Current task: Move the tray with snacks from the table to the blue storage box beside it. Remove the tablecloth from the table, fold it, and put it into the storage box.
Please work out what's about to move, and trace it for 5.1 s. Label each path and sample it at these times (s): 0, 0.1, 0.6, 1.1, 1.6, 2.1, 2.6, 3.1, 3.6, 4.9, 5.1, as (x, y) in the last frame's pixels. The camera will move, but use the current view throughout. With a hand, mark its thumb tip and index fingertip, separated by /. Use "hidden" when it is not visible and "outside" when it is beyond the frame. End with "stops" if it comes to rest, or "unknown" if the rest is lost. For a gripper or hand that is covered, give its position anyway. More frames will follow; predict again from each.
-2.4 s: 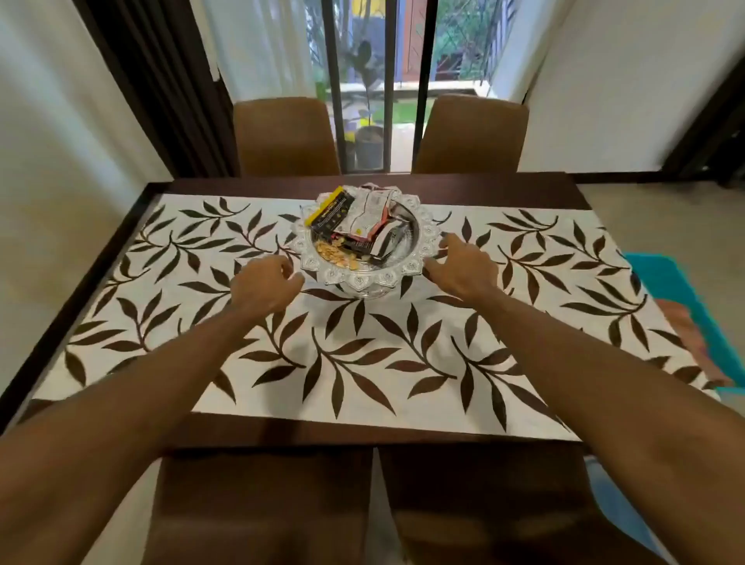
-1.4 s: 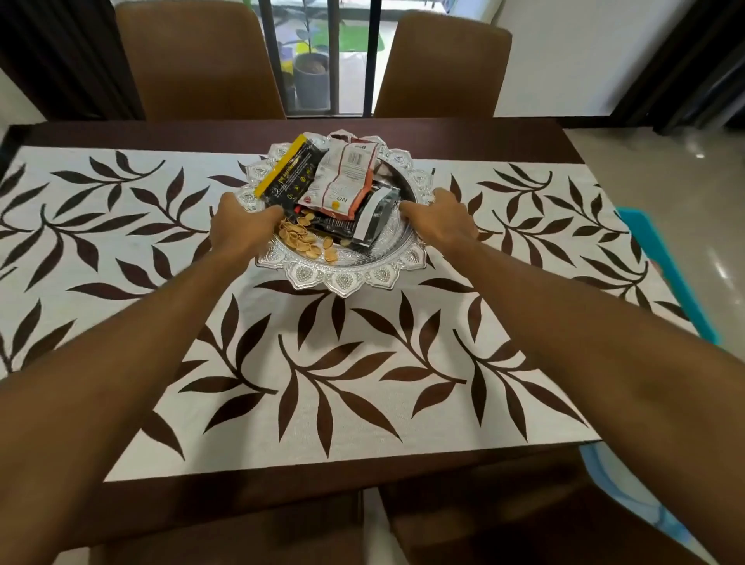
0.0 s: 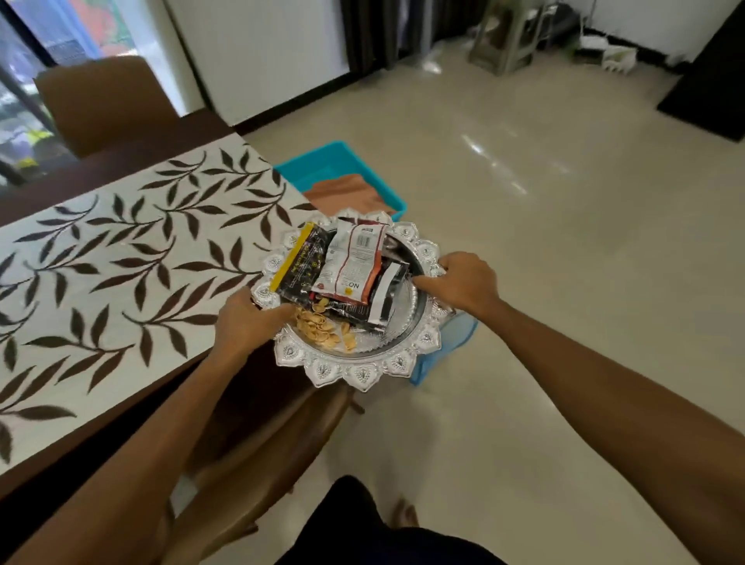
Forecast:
ornate silver tray with snack packets: (355, 297) (376, 283) (440, 237) (470, 188) (496, 156) (423, 126) (338, 111) (310, 141) (311, 157) stops
left hand: (294, 307)/(277, 304) (317, 294)/(304, 289) (400, 242)/(388, 243) (438, 208)/(422, 212) (474, 181)/(463, 185) (407, 152)/(401, 155) (338, 140)/(334, 143) (321, 166)/(315, 180) (326, 175)/(325, 185) (382, 207)/(383, 218) (386, 202)/(385, 202)
right hand: (412, 277)/(448, 287) (431, 264)/(467, 273) (483, 232)/(512, 235) (497, 178)/(524, 174) (508, 146)/(529, 135) (432, 112)/(448, 102) (338, 98)/(348, 85) (305, 126)/(310, 118) (301, 145)/(302, 150) (337, 166)/(338, 166) (349, 167)/(351, 166)

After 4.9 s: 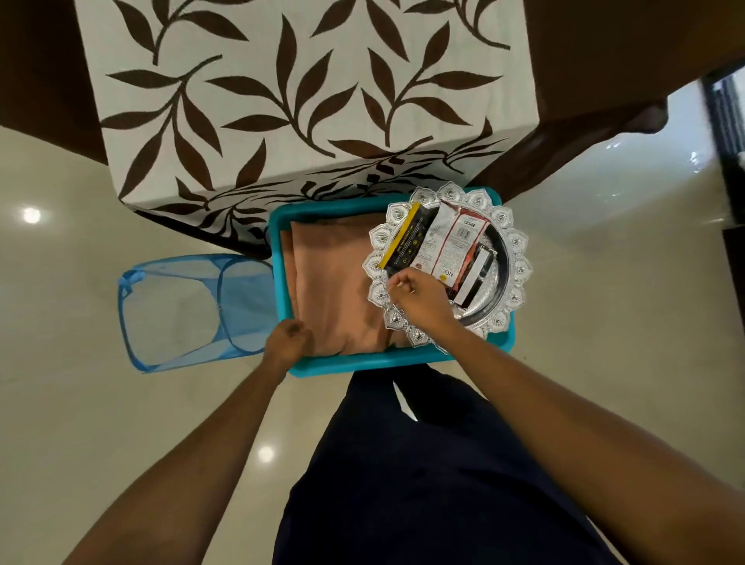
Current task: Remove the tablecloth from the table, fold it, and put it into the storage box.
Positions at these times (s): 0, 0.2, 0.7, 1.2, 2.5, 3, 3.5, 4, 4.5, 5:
brown and white leaf-print tablecloth: (309, 93) (309, 93) (309, 93) (309, 93) outside outside outside outside outside outside
left hand: (307, 332)/(302, 326) (306, 341)/(308, 339) (199, 369)/(207, 363) (22, 373)/(37, 369) outside outside outside outside outside outside
right hand: (390, 289)/(387, 290) (378, 310)/(370, 311) (315, 327)/(310, 337) (120, 294)/(117, 292) outside outside outside outside outside outside

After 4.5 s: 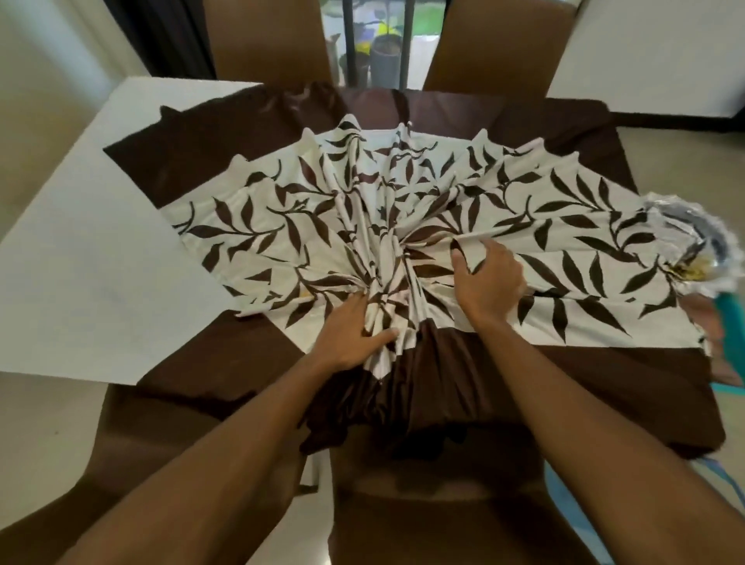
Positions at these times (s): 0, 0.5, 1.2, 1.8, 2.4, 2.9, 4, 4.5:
brown and white leaf-print tablecloth: (384, 239) (387, 238) (388, 239) (391, 242) (394, 257) (368, 250) (378, 274) (410, 250)
left hand: (397, 327)/(371, 288) (389, 330)/(377, 288) (387, 334)/(381, 290) (391, 337)/(383, 300) (361, 283)/(347, 260) (335, 183)/(314, 181) (368, 218)/(382, 211) (348, 168)/(357, 175)
right hand: (456, 254)/(485, 241) (413, 270)/(436, 257) (512, 315)/(512, 294) (588, 395)/(611, 398) (519, 278)/(562, 279) (381, 215)/(388, 198) (295, 302)/(360, 264) (432, 185)/(431, 177)

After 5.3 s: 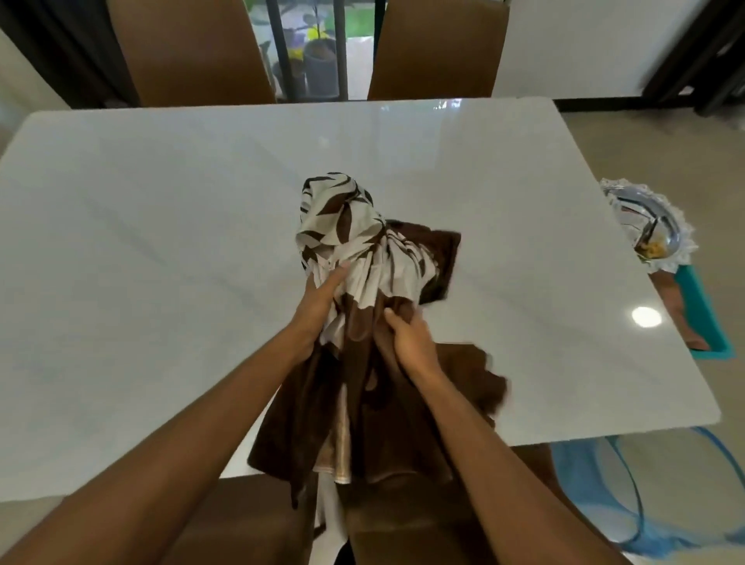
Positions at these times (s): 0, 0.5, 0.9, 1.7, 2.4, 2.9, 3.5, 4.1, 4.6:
brown and white leaf-print tablecloth: (363, 297) (365, 312) (356, 324) (343, 325) (346, 324) (426, 366) outside outside (741, 530)
left hand: (354, 264)/(344, 260) (399, 323)/(306, 271) (346, 350)/(333, 303) (351, 374)/(320, 289) (318, 345)/(318, 283) (387, 400)/(386, 357) outside outside (661, 471)/(638, 466)
right hand: (384, 308)/(379, 314) (414, 305)/(391, 245) (381, 313)/(338, 272) (387, 311)/(391, 283) (358, 348)/(369, 266) (480, 383)/(493, 362) outside outside (740, 496)/(735, 490)

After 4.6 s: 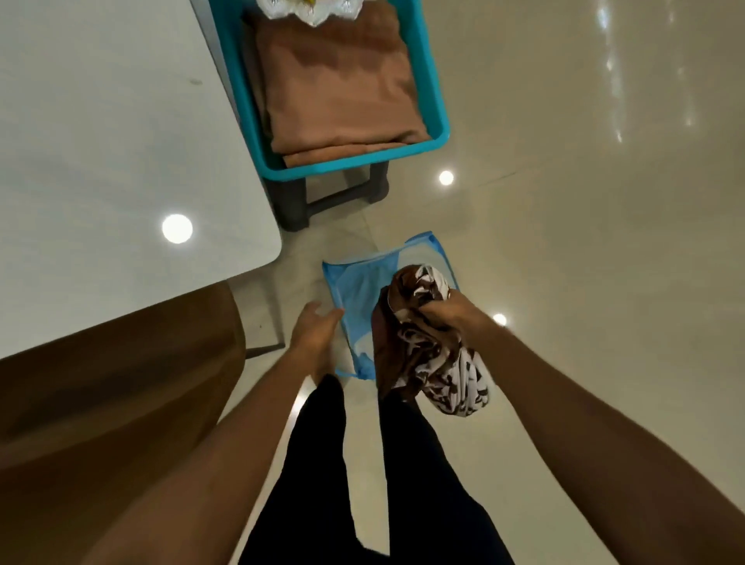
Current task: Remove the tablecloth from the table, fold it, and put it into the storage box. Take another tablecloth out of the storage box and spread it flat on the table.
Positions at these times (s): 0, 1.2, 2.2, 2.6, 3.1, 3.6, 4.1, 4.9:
brown and white leaf-print tablecloth: (428, 338) (369, 300) stops
orange tablecloth: (338, 84) (338, 84) (338, 84) (337, 84) (339, 76) (388, 97) (390, 104) (443, 65)
left hand: (343, 308)/(333, 306) (334, 299)/(328, 291) (327, 168)/(253, 113) (335, 173)/(251, 141) (345, 167)/(248, 145) (334, 168)/(250, 145) (334, 166)/(252, 147) (339, 189)/(322, 170)
right hand: (415, 311)/(419, 305) (394, 274)/(394, 270) (383, 146)/(392, 94) (378, 141)/(395, 101) (402, 94)/(388, 86) (487, 95)/(459, 76) (416, 115)/(438, 132) (455, 42)/(474, 33)

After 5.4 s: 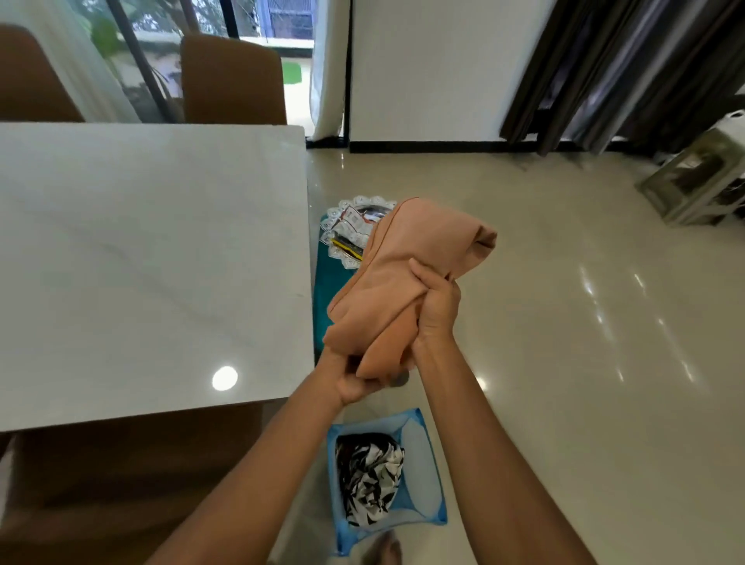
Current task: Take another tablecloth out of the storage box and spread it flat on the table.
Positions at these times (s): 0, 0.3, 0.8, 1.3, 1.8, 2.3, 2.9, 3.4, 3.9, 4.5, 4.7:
orange tablecloth: (398, 280) (259, 219) (42, 290) (36, 285) (1, 267) outside outside outside outside outside outside
left hand: (366, 311)/(392, 327) (206, 252)/(223, 255) outside outside outside outside outside outside outside outside outside
right hand: (402, 265)/(414, 265) (236, 190)/(262, 183) (53, 388)/(53, 412) (38, 347)/(51, 298) outside outside outside/(29, 280) outside outside outside outside

